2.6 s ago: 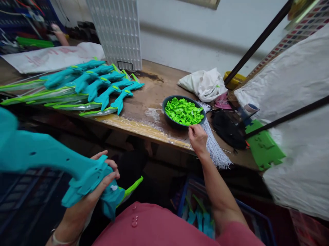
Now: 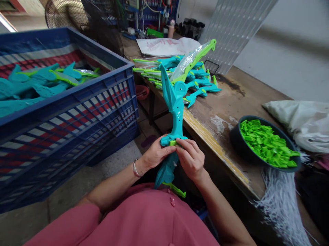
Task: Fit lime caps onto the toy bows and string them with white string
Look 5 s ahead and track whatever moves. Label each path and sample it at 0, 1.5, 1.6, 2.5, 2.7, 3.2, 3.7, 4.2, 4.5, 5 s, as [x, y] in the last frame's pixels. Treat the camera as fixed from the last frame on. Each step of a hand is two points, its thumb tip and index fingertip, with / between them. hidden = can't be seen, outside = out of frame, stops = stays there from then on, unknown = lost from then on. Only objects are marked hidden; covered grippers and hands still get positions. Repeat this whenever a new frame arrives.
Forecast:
teal and lime toy bow: [174, 139] [169, 137] [165, 135] [169, 127] [172, 133] [174, 138] [175, 139] [175, 141] [177, 143] [178, 143]
small lime cap: [173, 143] [169, 140] [166, 137] hidden hidden hidden hidden hidden hidden hidden
small lime cap: hidden hidden hidden hidden hidden [231, 128] [178, 142] [179, 144] stops
left hand: [177, 147]/[176, 140] [172, 141]/[171, 134] [157, 129]/[169, 127] [167, 126]/[168, 124] [174, 134]/[173, 130] [176, 141]/[175, 135] [177, 146]/[178, 139] [179, 146]/[178, 140] [181, 149]/[179, 144] [180, 149]/[180, 144]
right hand: [177, 149]/[172, 148] [178, 145]/[181, 130] [200, 142]/[200, 134] [253, 134]/[256, 137] [256, 134]/[257, 138] [236, 127]/[233, 126] [182, 144]/[178, 142] [183, 144]/[181, 140] [181, 148]/[182, 140] [180, 148]/[184, 140]

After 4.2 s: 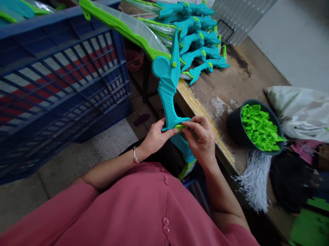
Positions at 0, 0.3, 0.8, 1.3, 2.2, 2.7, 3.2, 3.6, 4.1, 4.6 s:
teal and lime toy bow: [175, 124] [176, 126] [178, 126] [164, 134] [160, 143] [165, 146] [162, 150] [157, 154] [155, 153] [129, 135]
small lime cap: hidden hidden hidden [166, 137] [163, 147] [168, 150] [165, 155] [159, 159] [154, 158] [128, 139]
white string: hidden hidden hidden hidden [250, 178] [172, 135] [167, 137] [175, 134] [180, 135] [207, 161]
left hand: [179, 129]/[178, 122] [181, 133]/[178, 126] [180, 133]/[179, 127] [168, 123]/[172, 124] [166, 141]/[172, 132] [174, 144]/[174, 146] [169, 151]/[170, 149] [163, 155]/[163, 154] [155, 151]/[156, 150] [125, 129]/[128, 123]
right hand: [185, 127]/[182, 123] [182, 132]/[182, 122] [181, 132]/[185, 122] [246, 163]/[247, 164] [265, 171]/[260, 170] [163, 160]/[162, 164] [174, 125]/[168, 128] [204, 105]/[204, 107] [238, 104]/[237, 106] [293, 163]/[292, 154]

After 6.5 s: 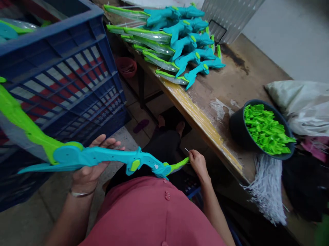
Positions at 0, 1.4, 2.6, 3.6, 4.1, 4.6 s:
teal and lime toy bow: [134, 161] [128, 173] hidden [129, 166] [129, 165] [135, 166]
white string: [187, 150] [111, 192] [111, 204] [115, 203] [113, 201] [105, 209]
left hand: [82, 167]/[100, 135] [67, 202]/[115, 186] unknown
right hand: [190, 152]/[187, 154] [129, 179]/[116, 189] [126, 192]/[112, 201] [131, 191]/[116, 198] [129, 191]/[116, 199] [122, 194]/[108, 202]

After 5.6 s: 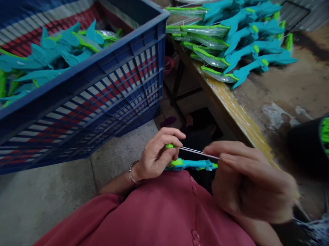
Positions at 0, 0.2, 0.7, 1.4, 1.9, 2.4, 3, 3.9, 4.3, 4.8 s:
small lime cap: [176, 163] [176, 163] [179, 162] [179, 160] [183, 161] [182, 161] stops
white string: [195, 152] [185, 149] [187, 149] [185, 145] [183, 142] [186, 143] [189, 146] [186, 148] [186, 145] [188, 149]
left hand: [175, 149]/[182, 146] [179, 148]/[179, 149] [185, 148]/[182, 150] [181, 141]/[181, 144] [184, 146]/[185, 144] [182, 141]/[181, 145] [185, 143]/[182, 147] stops
right hand: [223, 169]/[218, 168] [197, 163]/[191, 162] [177, 150]/[183, 147] [186, 160]/[178, 155] [187, 146]/[187, 146] [186, 147]/[187, 145] [192, 149]/[193, 148] [189, 147]/[187, 148] [192, 149]/[191, 150] [181, 152]/[184, 143]

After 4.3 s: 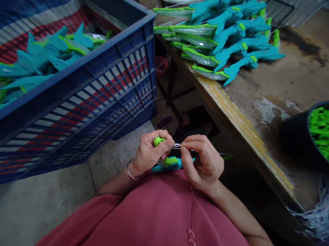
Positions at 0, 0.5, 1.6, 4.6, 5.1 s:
teal and lime toy bow: [171, 163] [170, 163] [174, 163] outside outside
white string: [177, 146] [179, 149] [185, 152] hidden hidden
right hand: [183, 149]/[181, 150] [172, 152]/[174, 144] [193, 156]/[192, 159] unknown

